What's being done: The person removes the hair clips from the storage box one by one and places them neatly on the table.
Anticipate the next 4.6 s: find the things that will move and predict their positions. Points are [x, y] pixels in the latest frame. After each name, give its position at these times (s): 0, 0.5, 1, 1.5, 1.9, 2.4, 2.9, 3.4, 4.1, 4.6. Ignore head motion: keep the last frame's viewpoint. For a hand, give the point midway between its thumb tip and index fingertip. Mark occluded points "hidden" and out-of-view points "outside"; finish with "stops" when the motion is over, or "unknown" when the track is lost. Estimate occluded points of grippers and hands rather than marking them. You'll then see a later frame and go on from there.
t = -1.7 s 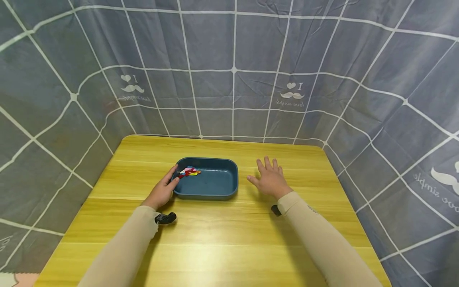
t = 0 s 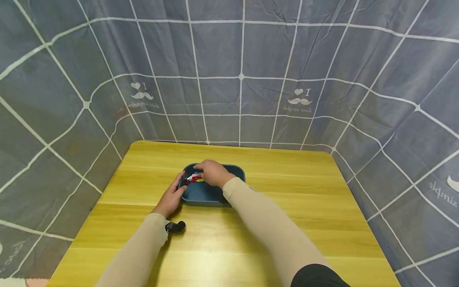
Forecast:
red hair clip: hidden hidden hidden hidden hidden hidden hidden hidden [212, 158] [238, 152]
right hand: [193, 172] [191, 177] [195, 183] [196, 184] [196, 185] [195, 185] [195, 186] [196, 183] [208, 158] [234, 152]

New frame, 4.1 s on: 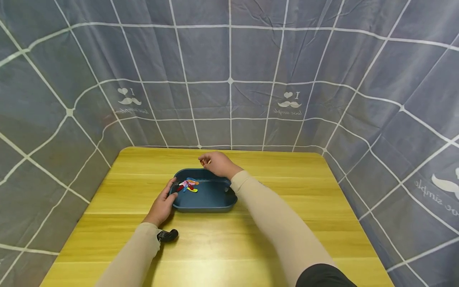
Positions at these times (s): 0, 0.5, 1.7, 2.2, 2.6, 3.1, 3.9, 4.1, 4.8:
red hair clip: [203, 163] [229, 156] [248, 175] stops
right hand: [199, 163] [225, 156] [245, 175] [246, 175] [245, 176] [246, 177] [246, 173] [243, 166] [209, 162]

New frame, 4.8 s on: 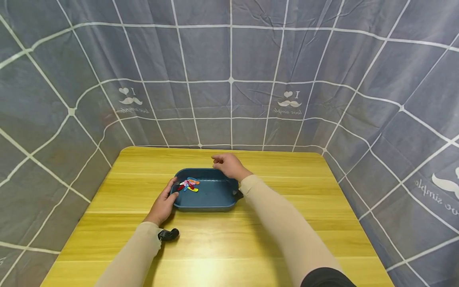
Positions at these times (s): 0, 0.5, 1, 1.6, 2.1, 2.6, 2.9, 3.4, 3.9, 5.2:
right hand: [209, 162] [194, 169] [190, 176] [189, 182] [187, 187] [187, 189] [188, 189] [189, 188] [189, 189] [191, 172]

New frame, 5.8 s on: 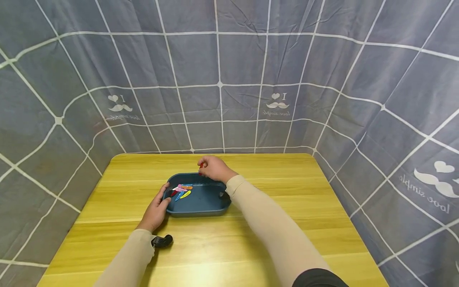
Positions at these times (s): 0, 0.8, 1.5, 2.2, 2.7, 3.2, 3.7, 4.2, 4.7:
red hair clip: [202, 166] [217, 166] [232, 162] [244, 162] [251, 164] [250, 166] [251, 171] [248, 174] [246, 176]
right hand: [196, 170] [212, 164] [229, 161] [242, 161] [246, 162] [247, 163] [247, 171] [245, 175] [243, 177]

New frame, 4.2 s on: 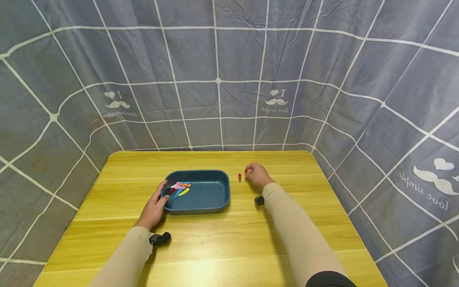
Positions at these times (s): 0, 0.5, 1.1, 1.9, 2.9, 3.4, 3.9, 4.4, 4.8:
right hand: [243, 173] [241, 174] [241, 176] [241, 176] [241, 174] [230, 161] [200, 167] [187, 176] [182, 182]

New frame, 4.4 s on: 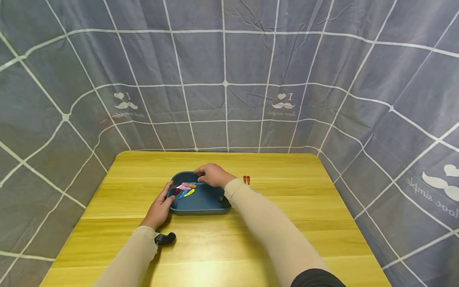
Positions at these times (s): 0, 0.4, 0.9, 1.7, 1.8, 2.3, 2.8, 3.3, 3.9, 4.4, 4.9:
yellow hair clip: [189, 192] [189, 192] [189, 192] [189, 192] [189, 192] [189, 192] [189, 192] [188, 193] [190, 189] [191, 186] [201, 175]
right hand: [193, 177] [188, 183] [187, 187] [186, 192] [186, 191] [186, 191] [187, 191] [188, 191] [188, 190] [188, 187] [195, 175]

